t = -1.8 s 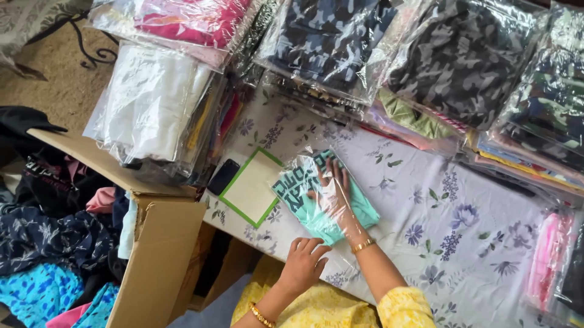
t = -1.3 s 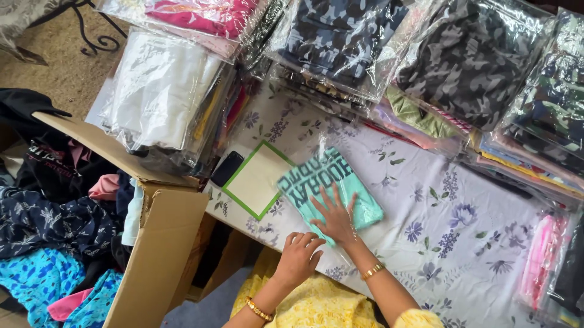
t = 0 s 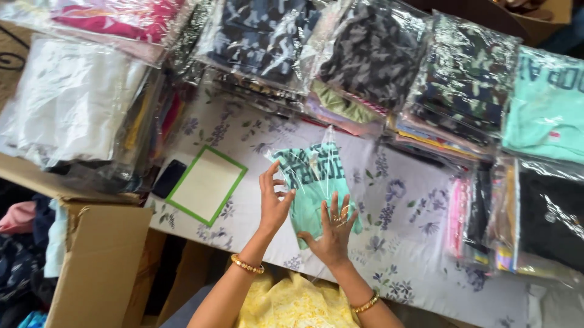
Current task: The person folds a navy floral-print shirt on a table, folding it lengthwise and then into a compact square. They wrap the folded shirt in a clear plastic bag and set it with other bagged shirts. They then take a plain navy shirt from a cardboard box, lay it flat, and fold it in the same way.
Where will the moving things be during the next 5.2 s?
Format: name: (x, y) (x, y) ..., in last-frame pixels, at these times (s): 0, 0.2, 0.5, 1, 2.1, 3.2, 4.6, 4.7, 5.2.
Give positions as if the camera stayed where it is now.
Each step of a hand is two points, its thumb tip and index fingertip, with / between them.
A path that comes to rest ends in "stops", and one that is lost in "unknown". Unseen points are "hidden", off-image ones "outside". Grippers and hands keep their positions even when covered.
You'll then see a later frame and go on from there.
left hand: (293, 192)/(278, 162) (287, 201)/(269, 175) (293, 233)/(279, 209) (292, 245)/(283, 218) (294, 245)/(284, 218) (297, 240)/(288, 217) (298, 236)/(306, 214) (301, 226)/(303, 206) (315, 200)/(308, 177)
right hand: (297, 233)/(324, 199) (310, 225)/(322, 203) (294, 222)/(301, 199) (294, 229)/(295, 203) (296, 223)/(299, 197) (322, 221)/(331, 202) (328, 228)/(337, 206) (327, 221)/(335, 201) (322, 203)/(328, 180)

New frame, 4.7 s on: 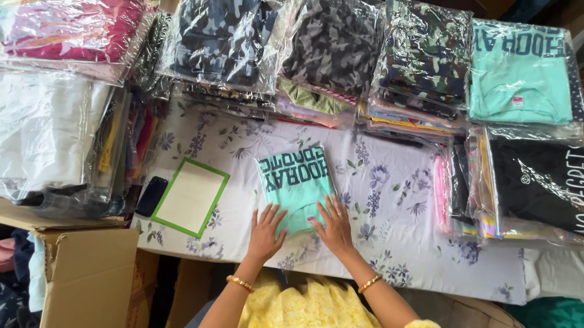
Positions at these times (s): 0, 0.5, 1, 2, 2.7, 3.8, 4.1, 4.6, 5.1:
mint green printed T-shirt in clear plastic bag: (298, 190) (300, 197) (299, 196) (299, 194) (306, 197) (304, 205) (324, 213) (498, 193) (543, 194)
left hand: (286, 230)/(285, 210) (297, 202)/(287, 181) (293, 201)/(283, 179) (270, 243)/(263, 229) (273, 235)/(276, 232) (284, 240)/(275, 234) (294, 246)/(282, 235) (438, 232)/(430, 200) (514, 235)/(503, 194)
right hand: (312, 221)/(317, 200) (305, 204)/(307, 181) (309, 197)/(310, 178) (343, 228)/(343, 215) (355, 223)/(355, 221) (338, 227)/(341, 220) (362, 239)/(363, 222) (545, 267)/(566, 260) outside

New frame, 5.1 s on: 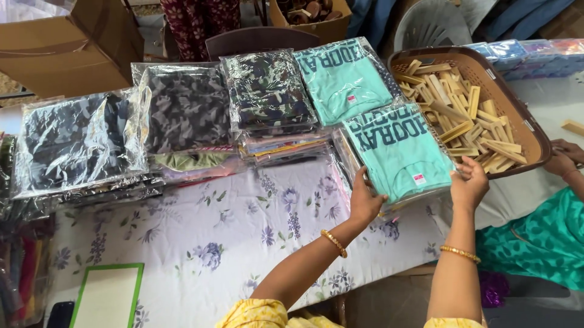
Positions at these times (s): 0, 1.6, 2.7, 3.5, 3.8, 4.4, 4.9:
mint green printed T-shirt in clear plastic bag: (399, 153) hidden (342, 164) stops
navy floral-print shirt: outside outside outside (261, 240) (243, 254) (218, 255) (220, 257)
left hand: (386, 198)/(365, 167) outside outside outside outside/(54, 322) (73, 314)/(45, 307) (129, 326)/(128, 319)
right hand: (450, 173)/(462, 157) (148, 315)/(131, 306) (207, 306)/(204, 286) (242, 276)/(252, 259) (265, 246)/(273, 230) (241, 258)/(246, 232) (248, 284)/(248, 280)

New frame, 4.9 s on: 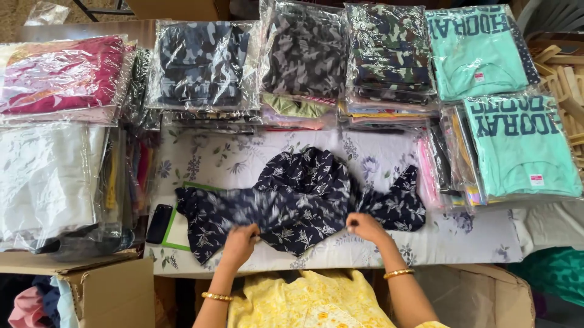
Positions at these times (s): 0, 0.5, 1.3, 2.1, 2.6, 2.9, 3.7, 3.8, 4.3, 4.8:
navy floral-print shirt: (299, 202) (304, 211) (281, 227) (453, 185) (361, 196) (314, 195) (311, 192) (313, 195) (312, 190) (311, 184)
left hand: (256, 238)/(255, 232) (297, 229)/(296, 223) (328, 272)/(331, 271) (404, 290)/(404, 273) (293, 233)/(287, 215) (239, 242)/(222, 231) (232, 238)/(236, 231) (235, 246)/(240, 242) (234, 198)/(237, 195) (244, 217)/(239, 206)
right hand: (350, 231)/(349, 228) (339, 214)/(343, 203) (281, 190)/(292, 172) outside (363, 100)/(367, 98) (267, 196)/(260, 189) (402, 234)/(396, 224) (416, 239)/(410, 233) (411, 210)/(411, 204) (362, 240)/(365, 235)

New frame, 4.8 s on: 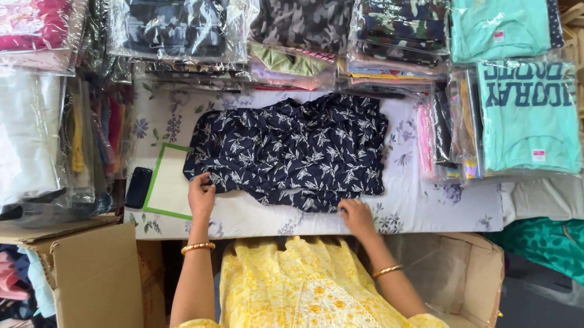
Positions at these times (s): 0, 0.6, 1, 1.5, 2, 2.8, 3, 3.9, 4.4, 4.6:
left hand: (213, 186)/(208, 174) (206, 185)/(195, 178) (205, 175)/(186, 179) (196, 200)/(176, 188) (221, 196)/(217, 184) (219, 177)/(221, 173) (219, 176)/(220, 172) (274, 204)/(284, 188) (243, 199)/(239, 180) (248, 181)/(244, 170)
right hand: (338, 212)/(341, 207) (375, 177)/(389, 167) (361, 181)/(378, 181) (387, 186)/(401, 176) (368, 163)/(371, 153) (394, 165)/(398, 158) (391, 169)/(394, 162) (301, 207)/(300, 187) (356, 196)/(367, 179) (361, 186)/(365, 174)

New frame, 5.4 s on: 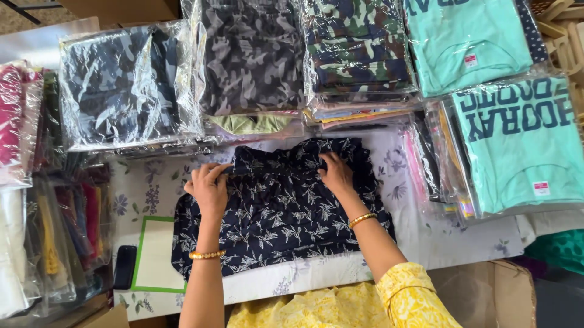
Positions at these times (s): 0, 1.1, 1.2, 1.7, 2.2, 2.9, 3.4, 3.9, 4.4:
navy floral-print shirt: (283, 208) (285, 211) (281, 218) (274, 226) (275, 208) (270, 208) (278, 217) (275, 221) (268, 211)
left hand: (225, 173)/(229, 166) (159, 187)/(162, 181) (154, 194)/(157, 186) (155, 221)/(157, 212) (150, 179)/(153, 175) (154, 184)/(158, 179) (171, 215)/(177, 199) (171, 206)/(166, 195) (190, 206)/(178, 189)
right hand: (318, 169)/(321, 153) (357, 157)/(356, 152) (358, 179)/(353, 176) (340, 192)/(333, 177) (365, 146)/(365, 143) (367, 156)/(365, 153) (364, 189)/(361, 181) (359, 186)/(365, 174) (360, 183)/(364, 167)

